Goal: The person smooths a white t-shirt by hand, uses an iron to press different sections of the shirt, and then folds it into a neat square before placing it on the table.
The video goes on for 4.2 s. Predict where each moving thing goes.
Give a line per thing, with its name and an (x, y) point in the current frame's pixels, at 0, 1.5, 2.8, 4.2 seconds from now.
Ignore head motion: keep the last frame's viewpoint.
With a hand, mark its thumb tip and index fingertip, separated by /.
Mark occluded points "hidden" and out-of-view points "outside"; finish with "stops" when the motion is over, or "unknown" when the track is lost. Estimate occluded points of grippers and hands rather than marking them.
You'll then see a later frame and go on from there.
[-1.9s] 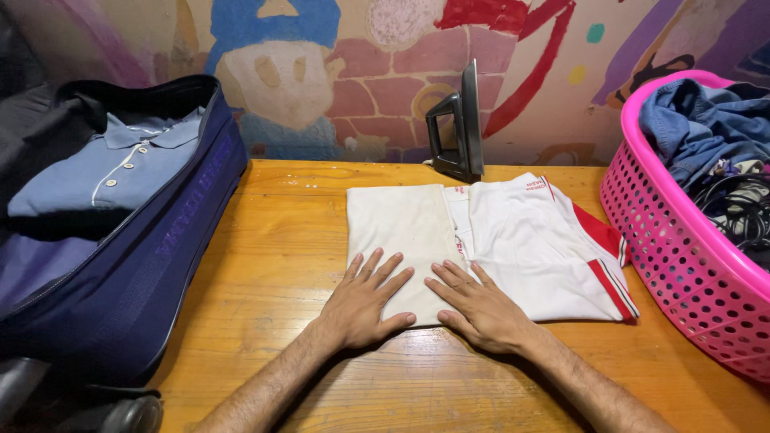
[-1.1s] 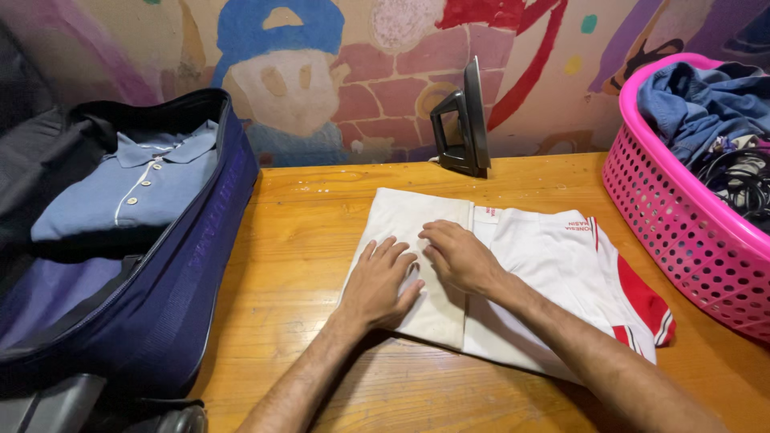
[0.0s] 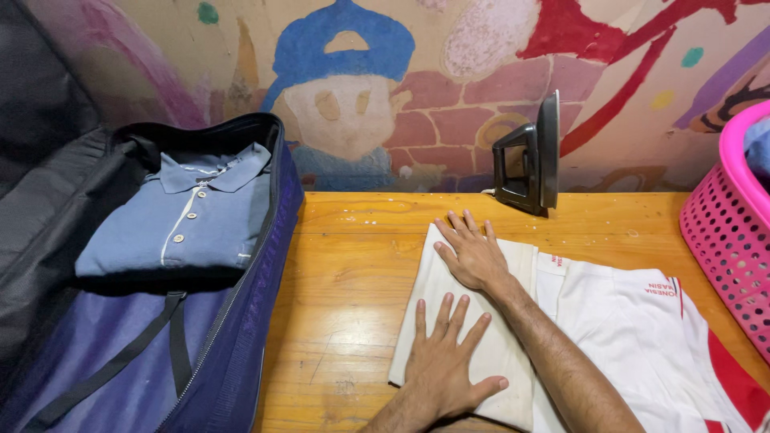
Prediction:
black clothes iron: (533, 161) (536, 173) (467, 259) (514, 241)
left hand: (504, 383)/(483, 312) (456, 236)/(454, 232) (417, 293)/(395, 295) (421, 303)/(424, 276)
right hand: (438, 247)/(440, 220) (495, 180)/(511, 156) (462, 260)/(479, 240) (491, 220)/(513, 206)

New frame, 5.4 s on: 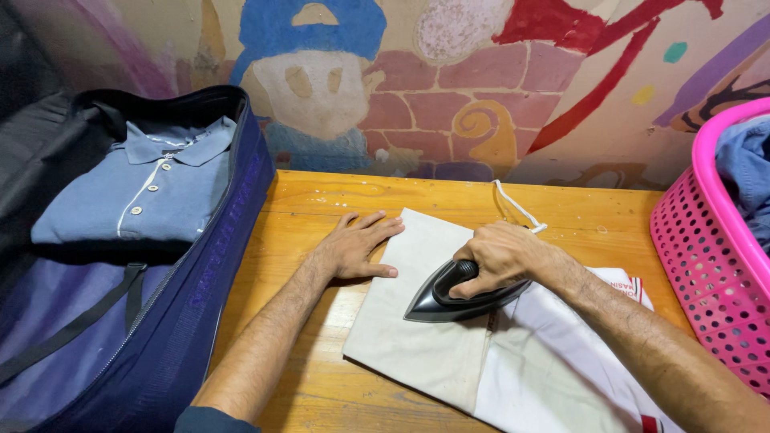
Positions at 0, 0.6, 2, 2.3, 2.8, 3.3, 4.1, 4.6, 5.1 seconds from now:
black clothes iron: (463, 292) (490, 315) (479, 385) (514, 405) (453, 350) (417, 335) (470, 289) (485, 346) (492, 381)
left hand: (396, 278)/(400, 228) (373, 291)/(384, 272) (337, 373)/(384, 281) (351, 372)/(378, 293) outside/(411, 394) outside/(413, 392) (413, 382)/(415, 353) (384, 335)/(401, 305) (408, 367)/(409, 312)
right hand: (455, 294)/(473, 276) (472, 311)/(504, 286) (479, 401)/(493, 373) (511, 404)/(520, 375) (436, 338)/(456, 319) (389, 316)/(408, 297) (449, 259)/(474, 248) (471, 328)/(491, 312) (488, 382)/(498, 364)

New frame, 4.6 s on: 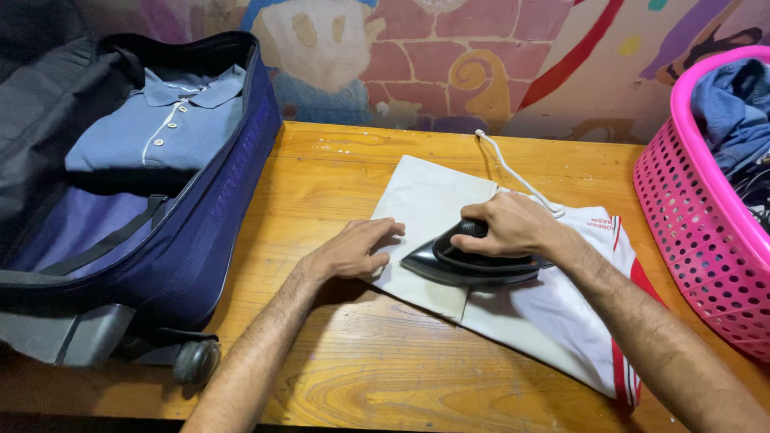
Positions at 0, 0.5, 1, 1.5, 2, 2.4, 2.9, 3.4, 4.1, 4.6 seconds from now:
black clothes iron: (469, 259) (474, 288) (518, 299) (545, 153) (574, 91) (570, 110) (539, 117) (535, 118) stops
left hand: (380, 255)/(397, 233) (401, 281)/(404, 238) (399, 280)/(404, 240) (449, 229)/(449, 220) (501, 171)/(490, 170) (479, 153)/(481, 140) (481, 161)/(482, 146) (481, 162)/(480, 148) (470, 154)/(468, 149) (422, 158)/(408, 154)
right hand: (457, 241)/(477, 232) (469, 285)/(480, 275) (515, 290)/(522, 279) (596, 113)/(582, 137) (548, 102)/(565, 74) (515, 120)/(528, 109) (492, 130)/(505, 112) (488, 127)/(501, 110) (489, 135)/(504, 119) (424, 201)/(423, 199)

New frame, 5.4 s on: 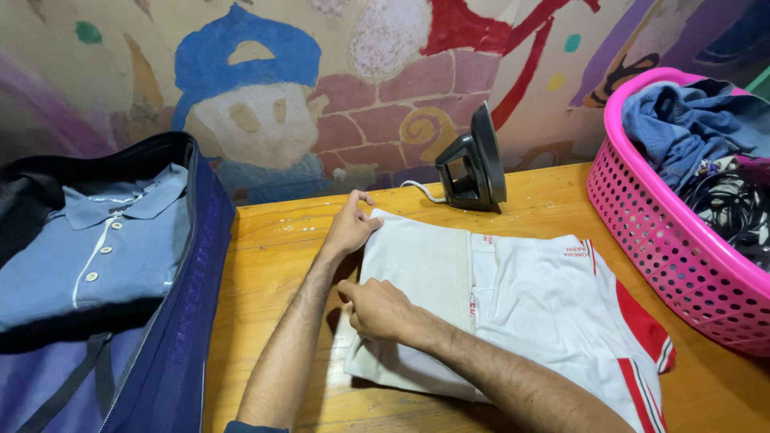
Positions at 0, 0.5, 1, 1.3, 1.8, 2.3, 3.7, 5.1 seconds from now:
white t-shirt with red trim: (499, 319) (519, 322) (530, 335) (534, 345) (524, 354) (464, 345) (437, 326) (424, 318)
left hand: (380, 222)/(370, 207) (450, 201)/(465, 192) (590, 235)/(593, 227) (615, 263)/(624, 256) (594, 278)/(598, 269) (452, 274)/(445, 265) (351, 297)/(344, 290) (466, 373)/(422, 304)
right hand: (358, 314)/(349, 299) (473, 309)/(484, 309) (606, 365)/(619, 357) (625, 385)/(637, 359) (627, 384)/(632, 338) (555, 324)/(540, 293) (472, 242)/(489, 240) (432, 285)/(431, 247)

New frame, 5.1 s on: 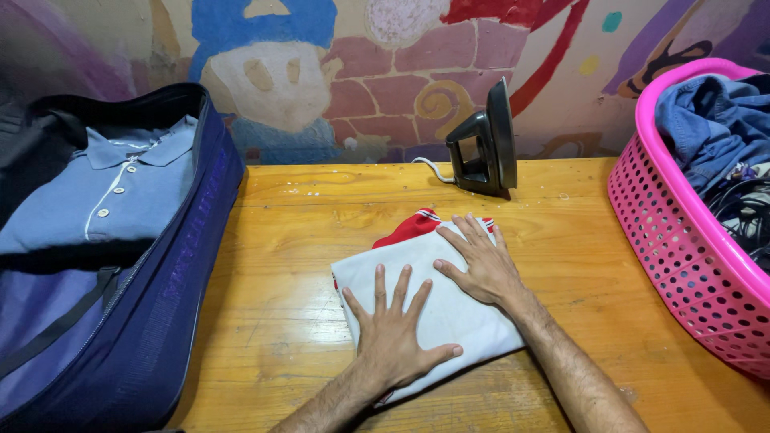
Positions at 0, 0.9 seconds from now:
white t-shirt with red trim: (427, 301) (407, 256)
left hand: (458, 353)/(424, 282) (406, 298)/(402, 247)
right hand: (437, 266)/(441, 229) (420, 273)/(426, 236)

